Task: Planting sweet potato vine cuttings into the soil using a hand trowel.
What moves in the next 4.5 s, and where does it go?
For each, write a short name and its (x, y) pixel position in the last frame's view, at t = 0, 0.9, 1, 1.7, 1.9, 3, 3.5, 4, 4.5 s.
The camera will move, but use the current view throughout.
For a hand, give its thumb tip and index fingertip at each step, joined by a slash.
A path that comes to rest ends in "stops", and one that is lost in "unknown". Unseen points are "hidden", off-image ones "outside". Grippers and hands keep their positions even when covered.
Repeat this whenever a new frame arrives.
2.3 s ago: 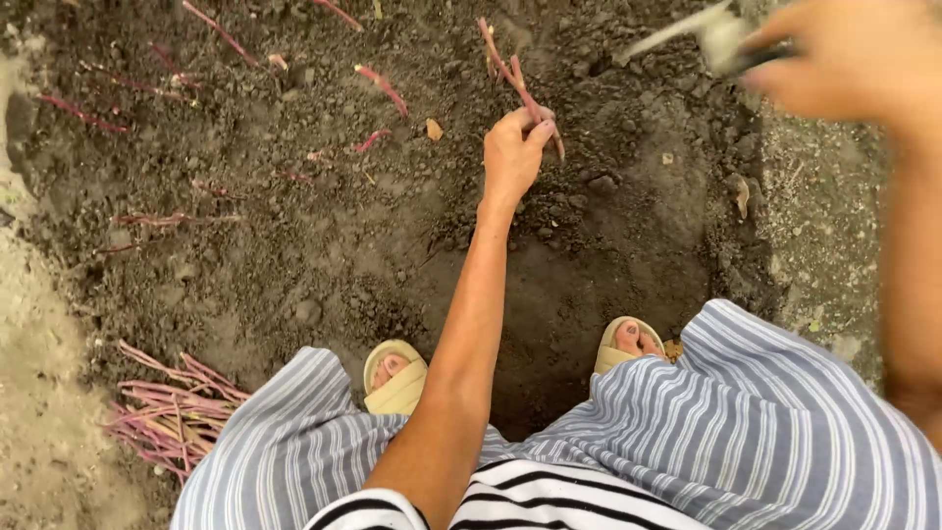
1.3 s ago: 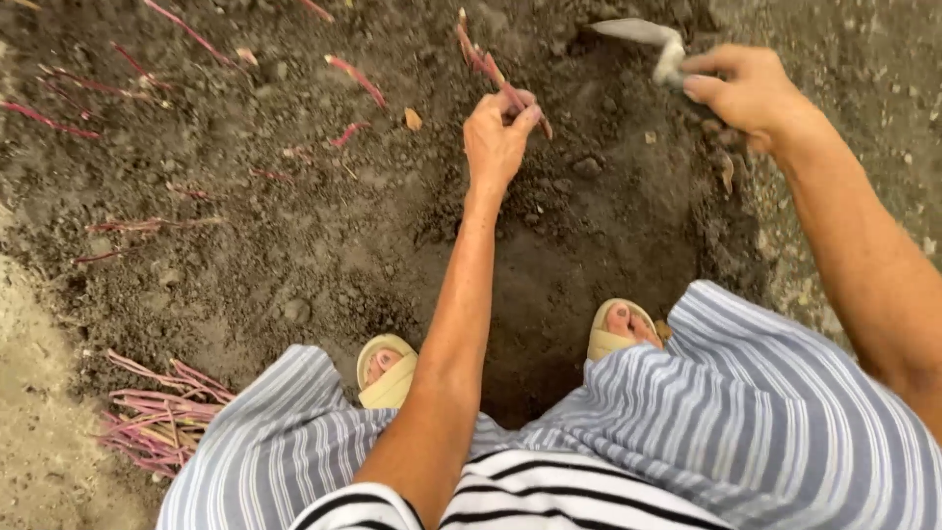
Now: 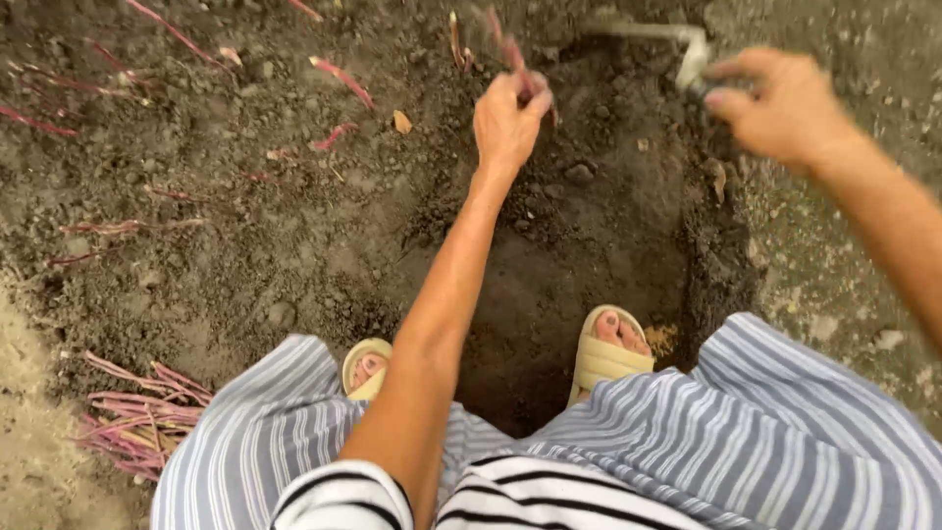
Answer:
metal hand trowel with dark handle: (690, 52) (709, 85) stops
small bunch of reddish sweet potato cuttings: (521, 68) outside outside outside outside outside outside (578, 0) outside
left hand: (544, 85)/(545, 88) (578, 16)/(564, 13) (577, 19)/(564, 16) (573, 37)/(576, 21) (566, 37)/(573, 20) (537, 22)/outside (538, 70)/(545, 2) (561, 63)/(551, 44) (558, 53)/(552, 18)
right hand: (714, 91)/(705, 66) (563, 101)/(610, 49) (570, 87)/(607, 47) (586, 26)/outside (579, 30)/(583, 18) (587, 28)/(585, 15) (587, 48)/outside (575, 59)/(578, 24) (577, 35)/(579, 7)

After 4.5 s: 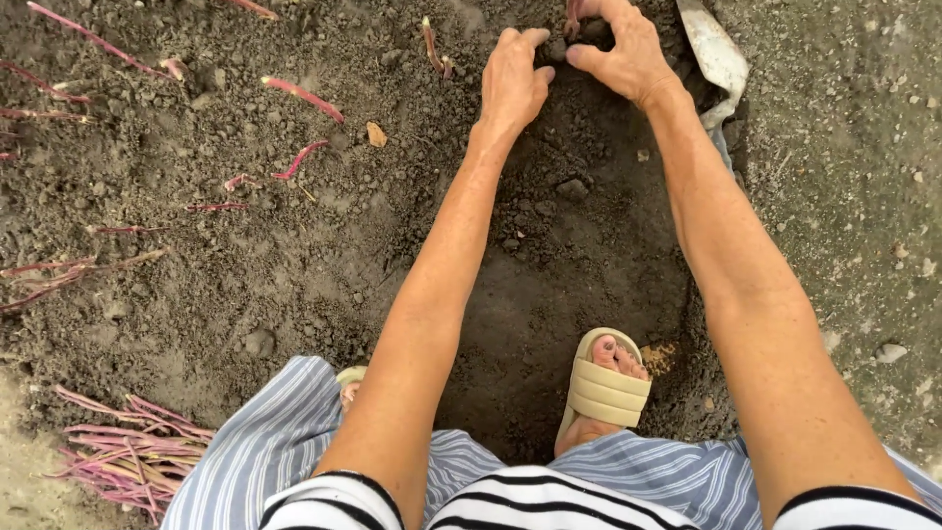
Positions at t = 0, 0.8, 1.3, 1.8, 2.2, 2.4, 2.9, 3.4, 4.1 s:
metal hand trowel with dark handle: (720, 103) (720, 103) (720, 103) (720, 103) (720, 103) (720, 103) (737, 97) (750, 32) (493, 49)
left hand: (551, 68)/(543, 28) (548, 62)/(552, 35) (546, 97)/(556, 41) (546, 113)/(560, 57) (574, 119)/(559, 67) (584, 122)/(562, 66) (567, 139)/(552, 84) (560, 217)/(535, 163) (580, 233)/(544, 188)
right hand: (572, 53)/(575, 20) (565, 43)/(568, 36) (578, 74)/(611, 33) (584, 62)/(589, 35) (693, 165)/(741, 174) (696, 197)/(747, 186) (733, 185)/(738, 176) (685, 115)/(690, 111) (462, 184)/(470, 159)

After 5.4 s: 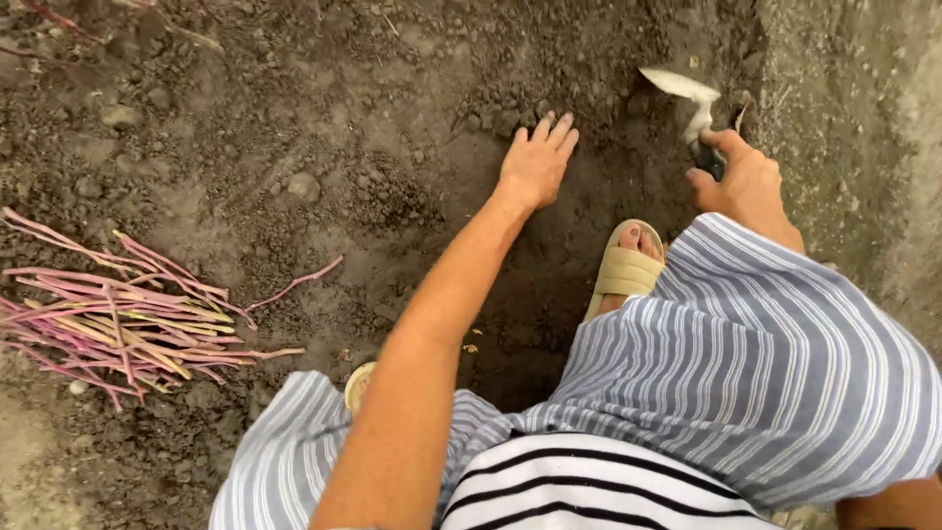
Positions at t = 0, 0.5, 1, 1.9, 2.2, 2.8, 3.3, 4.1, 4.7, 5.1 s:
metal hand trowel with dark handle: (699, 113) (679, 103) (664, 127) (721, 128) (716, 139) (700, 133) (844, 103) (765, 93) (767, 103) (807, 87)
left hand: (553, 179)/(576, 131) (561, 189)/(567, 141) (547, 157)/(553, 149) (595, 173)/(606, 122) (599, 175)/(610, 122) (578, 175)/(596, 131) (587, 182)/(588, 130) (636, 144)/(615, 144) (596, 160)/(593, 166) (621, 162)/(620, 152)
right hand: (693, 175)/(704, 137) (658, 164)/(675, 124) (638, 178)/(656, 150) (710, 193)/(727, 153) (705, 195)/(722, 160) (682, 193)/(705, 155) (819, 179)/(846, 132) (733, 148)/(758, 113) (741, 153)/(759, 122) (823, 148)/(813, 103)

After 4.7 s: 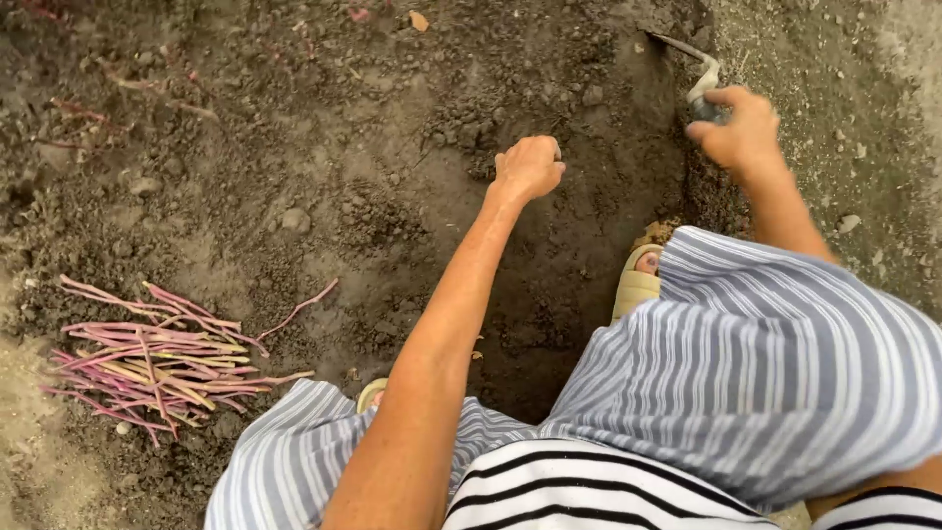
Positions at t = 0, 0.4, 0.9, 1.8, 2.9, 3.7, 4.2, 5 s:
metal hand trowel with dark handle: (705, 79) (747, 53) (747, 59) (864, 28) (723, 110) (766, 93) (726, 110) (742, 89)
left hand: (557, 167)/(552, 172) (582, 164)/(581, 156) (569, 172)/(572, 165) (610, 148)/(614, 141) (616, 160)/(620, 152) (614, 161)/(617, 154) (596, 169)/(601, 161) (486, 170)/(497, 167)
right hand: (687, 129)/(699, 97) (768, 107)/(747, 68) (758, 107)/(754, 78) (874, 89)/(874, 38) (742, 144)/(730, 125) (784, 147)/(773, 115) (747, 140)/(738, 121) (758, 139)/(747, 106)

